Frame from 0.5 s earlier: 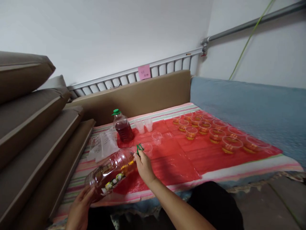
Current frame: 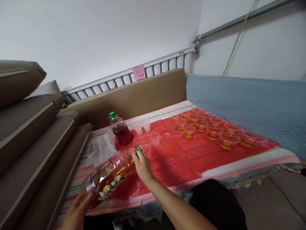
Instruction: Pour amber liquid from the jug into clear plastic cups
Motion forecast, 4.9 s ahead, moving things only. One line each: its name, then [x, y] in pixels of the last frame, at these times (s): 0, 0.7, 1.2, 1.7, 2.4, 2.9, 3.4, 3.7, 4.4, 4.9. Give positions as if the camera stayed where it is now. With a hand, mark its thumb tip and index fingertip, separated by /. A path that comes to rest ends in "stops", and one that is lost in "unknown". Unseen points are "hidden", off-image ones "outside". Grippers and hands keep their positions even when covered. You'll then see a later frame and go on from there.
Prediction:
open plastic jug with green handle: [109, 176] [109, 175] [108, 175] [107, 175] [107, 175] [113, 169] [110, 175] [113, 173] stops
clear plastic cup: [146, 151] [146, 151] [146, 151] [146, 151] [146, 151] [146, 151] [146, 151] [146, 151] [146, 154] [198, 145]
left hand: [94, 192]/[95, 188] [93, 190]/[91, 186] [92, 188]/[90, 185] [91, 189]/[89, 185] [88, 190]/[86, 186] unknown
right hand: [134, 154]/[133, 159] [136, 152]/[134, 158] [136, 152]/[134, 158] [136, 153]/[134, 158] [135, 152]/[134, 157] [128, 145]/[126, 151] [110, 164]/[110, 171] [117, 162]/[114, 158] [153, 157]/[151, 157] [200, 146]/[198, 146]

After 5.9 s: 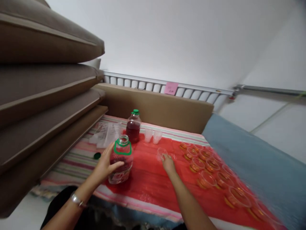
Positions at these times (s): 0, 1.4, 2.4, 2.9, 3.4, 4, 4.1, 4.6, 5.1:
open plastic jug with green handle: [120, 161] [115, 169] [120, 166] [118, 171] [117, 171] [114, 167] stops
clear plastic cup: [162, 155] hidden [152, 167] stops
left hand: [122, 160]/[117, 142] [107, 159]/[107, 150] unknown
right hand: [163, 157]/[162, 154] [122, 165]/[126, 171] [143, 167]/[139, 169] [141, 167]/[140, 169] [143, 166]/[142, 170] [143, 165]/[141, 169] stops

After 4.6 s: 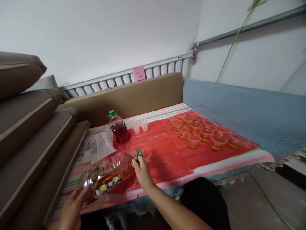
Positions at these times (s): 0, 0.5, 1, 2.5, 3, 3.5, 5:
open plastic jug with green handle: [107, 176] [106, 175] [106, 175] [105, 176] [113, 171] [118, 165] hidden
clear plastic cup: [146, 155] [146, 155] [146, 155] [146, 155] [146, 155] [146, 155] [188, 155]
right hand: [134, 159]/[134, 164] [134, 159]/[134, 163] [134, 158]/[135, 162] [133, 159]/[133, 163] [128, 150]/[127, 156] [108, 153]/[107, 161] [188, 158]/[186, 159]

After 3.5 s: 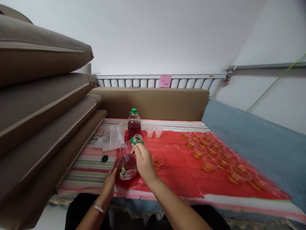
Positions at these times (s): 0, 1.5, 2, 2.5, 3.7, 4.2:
open plastic jug with green handle: [129, 160] hidden [121, 160] [124, 162] stops
clear plastic cup: [157, 162] [202, 175] [223, 175] [208, 162] stops
stack of clear plastic cups: [158, 132] [158, 132] [158, 132] [158, 132] [159, 144] [158, 142]
right hand: [135, 146]/[132, 153] [203, 179]/[200, 179] [226, 181]/[223, 182] [227, 181]/[230, 173] [158, 144]/[159, 145] [159, 142]/[161, 142]

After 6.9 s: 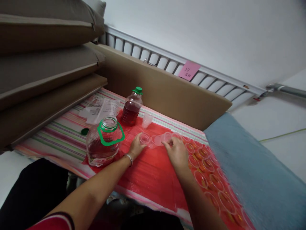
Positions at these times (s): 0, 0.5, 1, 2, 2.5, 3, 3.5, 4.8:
open plastic jug with green handle: [104, 142] [104, 142] [104, 142] [104, 142] [104, 142] [104, 142] [104, 142] [105, 150]
stack of clear plastic cups: [163, 139] [168, 144] [165, 154] [163, 155] stops
clear plastic cup: [145, 139] [145, 140] [144, 140] [142, 134] [140, 131] stops
clear plastic cup: hidden hidden hidden [147, 138] [145, 145] stops
left hand: [146, 139]/[144, 133] [147, 142]/[144, 135] [145, 142]/[143, 135] [142, 136]/[139, 130] [142, 130]/[140, 125] [142, 131]/[139, 126] [133, 166]/[132, 155] [67, 159]/[86, 162]
right hand: [163, 140]/[167, 144] [160, 144]/[162, 148] [163, 153]/[162, 155] [152, 139]/[149, 140] [149, 149]/[147, 146] [152, 158]/[154, 158] [150, 167]/[149, 167] [71, 90]/[85, 124]

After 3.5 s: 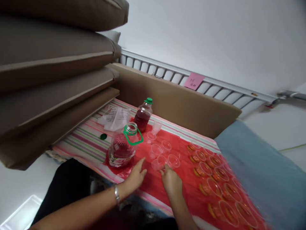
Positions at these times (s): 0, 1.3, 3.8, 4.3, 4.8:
open plastic jug with green handle: [122, 148] [127, 151] [125, 157] [122, 155] [121, 154]
clear plastic cup: [159, 163] hidden [170, 165] stops
left hand: [148, 168]/[147, 159] [99, 157]/[112, 160] unknown
right hand: [163, 171]/[163, 171] [136, 109]/[136, 126] [161, 166]/[156, 171] stops

